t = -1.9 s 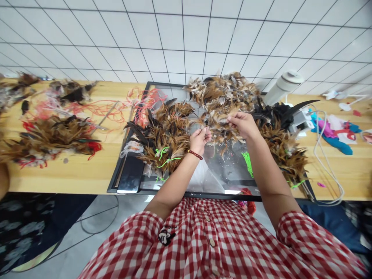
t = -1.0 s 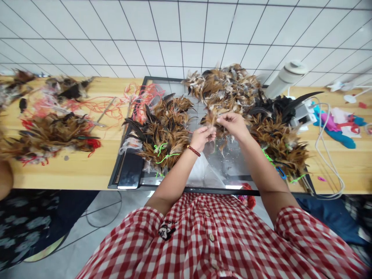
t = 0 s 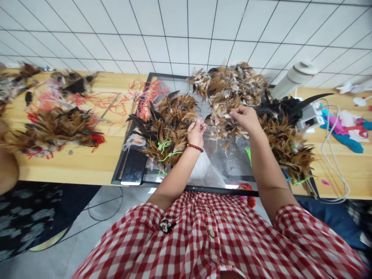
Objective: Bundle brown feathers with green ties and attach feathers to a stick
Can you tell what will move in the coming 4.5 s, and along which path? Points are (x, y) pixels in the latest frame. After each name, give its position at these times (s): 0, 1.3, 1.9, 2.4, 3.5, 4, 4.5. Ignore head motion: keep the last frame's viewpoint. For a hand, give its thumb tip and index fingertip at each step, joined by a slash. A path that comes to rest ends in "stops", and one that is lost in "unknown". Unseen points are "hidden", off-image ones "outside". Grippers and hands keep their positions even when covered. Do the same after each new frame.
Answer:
small bunch of brown and black feathers: (192, 116) (194, 117) (203, 118) (218, 121) (222, 122) (211, 120) (219, 122)
left hand: (199, 120)/(199, 122) (201, 120)/(201, 124) (210, 120)/(209, 125) (220, 129)/(219, 131) (226, 133)/(223, 137) (217, 127)/(217, 127) (222, 133)/(223, 135)
right hand: (230, 115)/(230, 117) (231, 122)/(231, 124) (232, 114)/(238, 119) (220, 117)/(223, 122) (216, 129)/(225, 131) (218, 135)/(225, 128) (222, 130)/(224, 133)

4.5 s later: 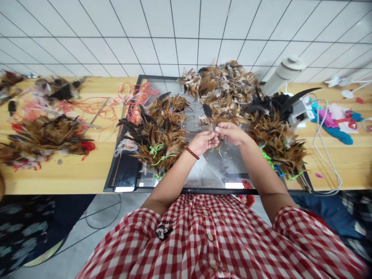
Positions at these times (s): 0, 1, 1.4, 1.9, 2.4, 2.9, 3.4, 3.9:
small bunch of brown and black feathers: (212, 122) (195, 118) (187, 117) (197, 118) (205, 120) (201, 122) (209, 122) (209, 123)
left hand: (215, 133)/(216, 135) (202, 123)/(203, 124) (194, 123)/(195, 122) (203, 126)/(205, 126) (209, 130)/(210, 132) (207, 129)/(210, 131) (213, 132)/(214, 135) (212, 132)/(213, 132)
right hand: (214, 130)/(217, 133) (220, 125)/(218, 124) (212, 128)/(208, 128) (213, 128)/(209, 130) (212, 124)/(210, 123) (221, 146)/(219, 149) (215, 131)/(216, 131) (216, 128)/(219, 130)

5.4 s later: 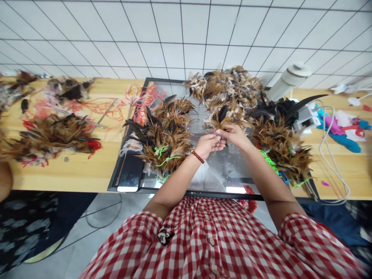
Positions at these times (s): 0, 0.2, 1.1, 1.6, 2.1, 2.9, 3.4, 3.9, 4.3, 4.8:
small bunch of brown and black feathers: (220, 122) (210, 122) (217, 122) (211, 120) (221, 123) (208, 121) (219, 124) (204, 120) (187, 120) (200, 121)
left hand: (221, 137)/(222, 139) (216, 131)/(216, 133) (221, 133)/(220, 137) (217, 129)/(216, 132) (224, 135)/(223, 138) (213, 130)/(215, 130) (221, 136)/(222, 139) (213, 127)/(212, 132) (198, 125)/(199, 127) (206, 127)/(207, 129)
right hand: (216, 131)/(218, 133) (211, 140)/(213, 124) (214, 130)/(219, 136) (210, 140)/(213, 121) (217, 131)/(222, 138) (209, 138)/(215, 118) (219, 132)/(223, 137) (224, 121)/(226, 121) (216, 130)/(217, 132) (215, 122)/(218, 125)

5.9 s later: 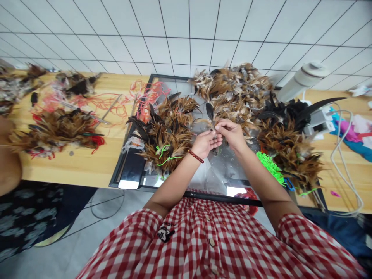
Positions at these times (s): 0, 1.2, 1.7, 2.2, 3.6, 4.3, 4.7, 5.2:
small bunch of brown and black feathers: (210, 122) (206, 121) (208, 121) (223, 124) (200, 118) (203, 120) (220, 123) (217, 123)
left hand: (216, 131)/(217, 133) (214, 128)/(212, 131) (215, 129)/(215, 133) (223, 139)/(225, 140) (209, 126)/(210, 128) (212, 126)/(211, 129) (225, 136)/(221, 140) (221, 132)/(218, 135)
right hand: (213, 128)/(216, 128) (217, 132)/(218, 134) (218, 130)/(216, 130) (222, 134)/(222, 138) (223, 124)/(222, 126) (219, 128)/(217, 128) (221, 134)/(221, 140) (213, 129)/(217, 132)

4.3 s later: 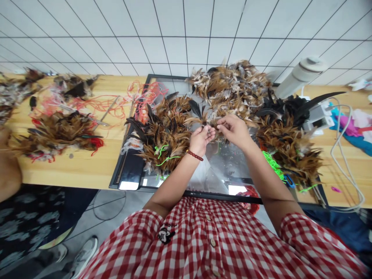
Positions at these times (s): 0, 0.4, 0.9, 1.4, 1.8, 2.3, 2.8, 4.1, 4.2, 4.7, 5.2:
small bunch of brown and black feathers: (201, 119) (219, 121) (215, 121) (189, 114) (199, 116) (215, 122) (204, 118) (214, 122) (217, 122) (205, 117) (215, 120)
left hand: (210, 125)/(210, 128) (224, 135)/(220, 139) (219, 130)/(217, 134) (198, 119)/(200, 122) (205, 124)/(207, 126) (216, 133)/(216, 138) (209, 127)/(210, 129) (220, 131)/(217, 135) (221, 133)/(218, 138) (212, 126)/(213, 128) (223, 132)/(219, 137)
right hand: (217, 126)/(216, 126) (219, 132)/(220, 138) (211, 128)/(216, 131) (216, 137)/(211, 136) (220, 131)/(212, 130) (217, 130)/(213, 128) (224, 125)/(218, 125) (219, 130)/(215, 132) (220, 129)/(216, 130) (211, 134)/(211, 112) (220, 133)/(219, 137)

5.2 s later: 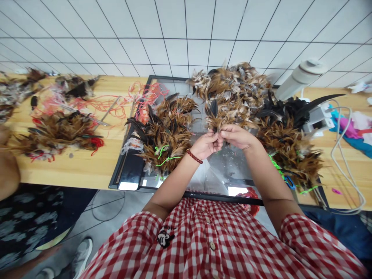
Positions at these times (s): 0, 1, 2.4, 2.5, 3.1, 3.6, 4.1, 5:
small bunch of brown and black feathers: (215, 121) (207, 117) (218, 130) (217, 130) (209, 138) (209, 140) (212, 139) (213, 144)
left hand: (223, 133)/(220, 138) (214, 127)/(214, 131) (216, 129)/(218, 125) (216, 129)/(218, 126) (203, 119)/(204, 128) (208, 126)/(209, 132) (212, 128)/(213, 135) (217, 135)/(214, 145)
right hand: (220, 133)/(219, 138) (211, 136)/(212, 113) (216, 128)/(219, 135) (213, 129)/(218, 136) (221, 122)/(218, 123) (219, 117)/(218, 118) (211, 130)/(211, 132) (273, 138)/(279, 144)

